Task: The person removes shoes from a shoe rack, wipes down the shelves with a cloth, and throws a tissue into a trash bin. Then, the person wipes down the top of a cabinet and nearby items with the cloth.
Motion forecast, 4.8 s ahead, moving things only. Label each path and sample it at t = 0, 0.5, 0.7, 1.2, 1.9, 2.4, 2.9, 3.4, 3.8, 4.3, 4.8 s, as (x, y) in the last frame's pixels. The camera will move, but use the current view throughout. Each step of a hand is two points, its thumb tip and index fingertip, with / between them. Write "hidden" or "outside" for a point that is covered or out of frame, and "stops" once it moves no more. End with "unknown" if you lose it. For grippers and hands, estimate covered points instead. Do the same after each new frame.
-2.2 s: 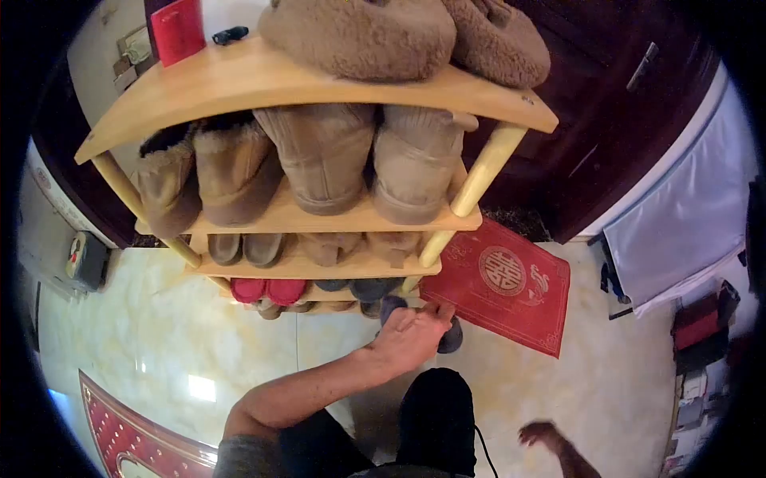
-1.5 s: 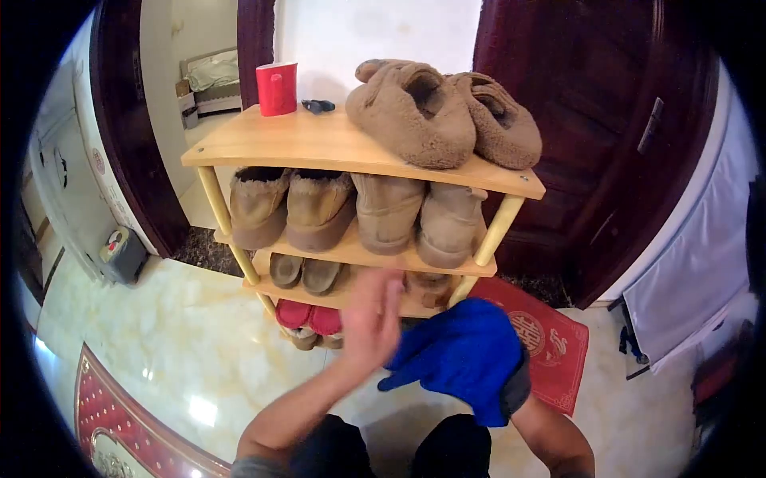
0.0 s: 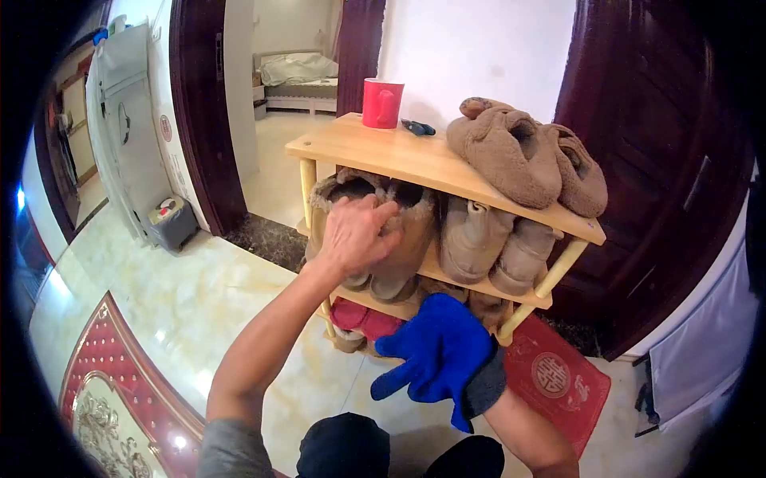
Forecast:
blue and gray cleaning cloth: (440, 356) (442, 327) (449, 323) (399, 360) (315, 357) (357, 240) (371, 220) (371, 236) stops
pair of tan fur-lined shoes: (371, 235) (366, 247) (342, 298) (272, 384) (304, 389) stops
pair of beige ankle boots: (497, 247) (497, 247) (497, 247) (497, 247) (497, 247) (497, 247) (497, 247) (497, 247) (502, 247) (497, 274) (477, 330)
left hand: (397, 229)/(389, 213) (383, 295)/(372, 288) (338, 361)/(327, 363) (286, 408)/(281, 406) (327, 354)/(340, 355) (397, 231)/(372, 204) (408, 203)/(384, 184) (383, 213)/(352, 196) (443, 223)/(420, 209) (490, 292)/(483, 268) (422, 430)/(442, 379)
right hand: (430, 324)/(426, 319) (428, 309)/(435, 290) (424, 317)/(439, 291) (407, 327)/(400, 334) (307, 362)/(299, 347) (462, 254)/(489, 227) (454, 253)/(484, 219) (489, 262)/(518, 235) (514, 247)/(562, 236) (524, 287)/(546, 252) (478, 413)/(486, 391)

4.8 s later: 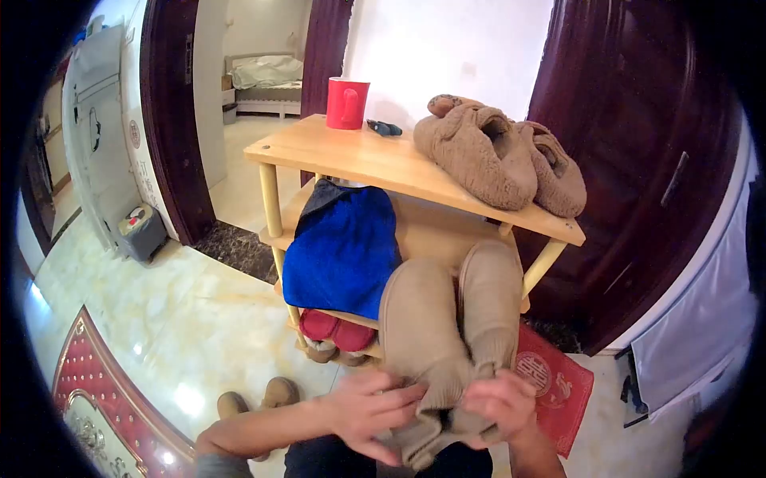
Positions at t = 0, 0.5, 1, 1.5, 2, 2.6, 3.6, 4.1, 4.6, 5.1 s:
blue and gray cleaning cloth: (342, 251) (361, 256) (353, 259) (387, 280) (403, 271) (406, 226) (402, 266) (402, 271) (386, 274) (433, 250)
pair of beige ankle boots: (452, 341) (435, 422) (392, 426) stops
pair of taupe buckled clogs: (338, 288) (338, 288) (338, 288) (338, 288) (338, 288) (338, 288) (338, 288) (337, 296) (257, 396) (236, 400)
left hand: (401, 451)/(418, 396) (355, 243)/(343, 219) (358, 245)/(348, 218) (421, 261)/(419, 242) (343, 208)/(339, 211) (344, 201)/(333, 190) (344, 310)/(341, 293) (347, 278)/(343, 275) (244, 401)/(239, 400) (325, 379)/(328, 367)
right hand: (459, 428)/(466, 406) outside/(461, 475) (405, 464)/(391, 451) (423, 247)/(421, 240) (406, 240)/(423, 227) (376, 207)/(391, 195) (385, 254)/(403, 233) (397, 244)/(411, 233) (399, 237)/(419, 224) (468, 199)/(477, 202)

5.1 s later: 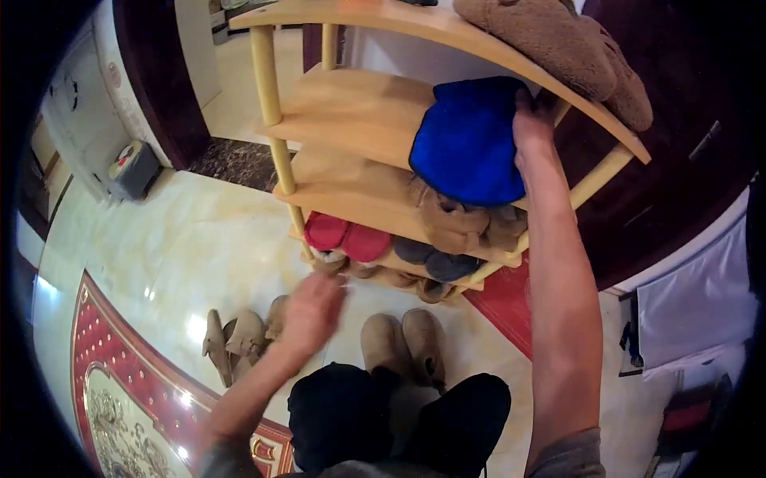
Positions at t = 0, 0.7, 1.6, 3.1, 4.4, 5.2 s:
blue and gray cleaning cloth: (473, 141) (466, 142) (484, 145) (409, 129) (409, 129) (427, 205)
pair of tan fuzzy slippers: (469, 223) (384, 263) (234, 306) stops
pair of brown plush slippers: (563, 50) (563, 50) (563, 50) (575, 41) (194, 374) (194, 374)
left hand: (338, 301)/(340, 286) (378, 334)/(381, 315) (494, 192)/(479, 143) (597, 95)/(598, 24) (295, 293)/(294, 272) (405, 256)/(405, 229)
right hand: (513, 88)/(519, 95) (498, 97)/(515, 98) (520, 152)/(511, 140) (622, 109)/(633, 88) (382, 278)/(387, 261) (463, 251)/(459, 233)

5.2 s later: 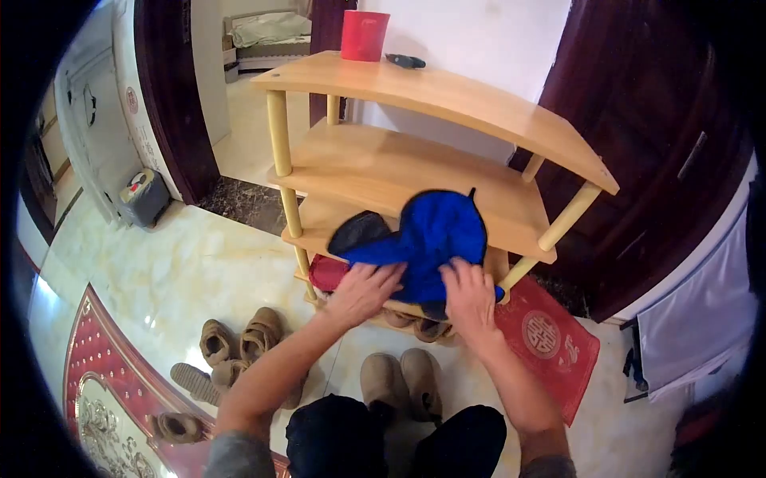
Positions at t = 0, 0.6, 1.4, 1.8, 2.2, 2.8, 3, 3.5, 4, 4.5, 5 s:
blue and gray cleaning cloth: (419, 249) (394, 242) (429, 252) (373, 250) (383, 253) (408, 255) (407, 256) (409, 244) (415, 239) (402, 245) (403, 249)
pair of dark gray slippers: (433, 311) (433, 311) (433, 311) (433, 311) (433, 311) (446, 307) (429, 313) (332, 353) (227, 359) stops
pair of red slippers: (328, 274) (328, 274) (328, 274) (328, 274) (328, 274) (328, 274) (328, 274) (328, 274) (328, 274) (333, 274) (345, 295)
left hand: (400, 294)/(400, 270) (412, 225)/(409, 198) (463, 239)/(459, 222) (372, 258)/(366, 243) (391, 251)/(394, 238) (438, 299)/(431, 297) (434, 312)/(426, 304) (319, 384)/(312, 375) (259, 377)/(239, 366) (355, 279)/(340, 256) (352, 292)/(346, 281)
right hand: (452, 288)/(448, 273) (428, 239)/(432, 232) (472, 246)/(487, 237) (394, 266)/(399, 244) (423, 257)/(430, 241) (452, 247)/(469, 233) (453, 247)/(470, 232) (454, 248)/(467, 242) (455, 246)/(468, 242) (428, 241)/(446, 234) (428, 240)/(447, 231)

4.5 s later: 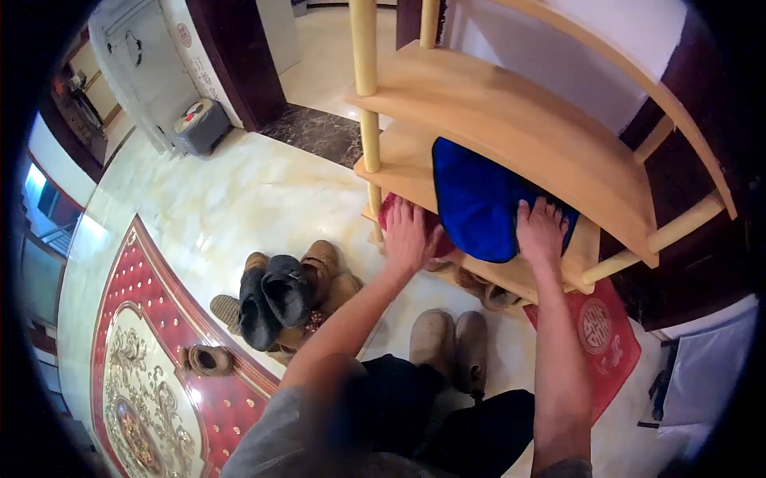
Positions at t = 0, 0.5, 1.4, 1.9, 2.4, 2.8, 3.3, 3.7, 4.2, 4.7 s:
blue and gray cleaning cloth: (493, 201) (494, 206) (488, 209) (461, 202) (534, 237) (497, 217) stops
pair of red slippers: (413, 225) (420, 252) (239, 277) stops
pair of brown boots with white fur cuffs: (416, 256) (416, 256) (416, 256) (416, 256) (416, 256) (416, 256) (412, 252) (393, 284) (252, 273) (308, 234)
left hand: (432, 229)/(420, 201) (427, 244)/(422, 230) (451, 165)/(438, 138) (435, 151)/(429, 131) (420, 213)/(419, 206) (412, 262)/(418, 249) (431, 266)/(434, 260) (383, 324)/(381, 316) (245, 319)/(242, 301) (448, 324)/(470, 310)
right hand: (525, 202)/(542, 198) (525, 202)/(545, 195) (465, 182)/(494, 158) (459, 162)/(474, 142) (524, 219)/(545, 199) (483, 205)/(496, 174) (484, 205)/(496, 174) (483, 204)/(494, 176) (484, 205)/(494, 178) (489, 209)/(496, 179)

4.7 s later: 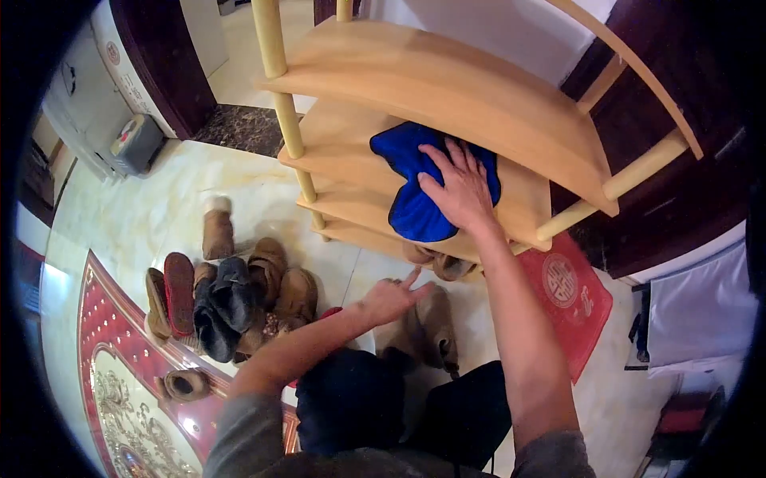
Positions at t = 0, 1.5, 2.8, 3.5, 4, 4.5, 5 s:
blue and gray cleaning cloth: (433, 179) (402, 258) (360, 215) (402, 229) (404, 229) (417, 294) (403, 253)
left hand: (404, 302)/(424, 285) (390, 279)/(383, 247) (414, 189)/(404, 170) (401, 226)/(398, 203) (407, 239)/(405, 214) (411, 288)/(405, 270) (382, 268)/(378, 254)
right hand: (424, 177)/(428, 144) (390, 287)/(403, 253) (445, 193)/(454, 186) (411, 243)/(434, 217) (435, 251)/(437, 227) (444, 300)/(442, 292) (435, 280)/(428, 259)

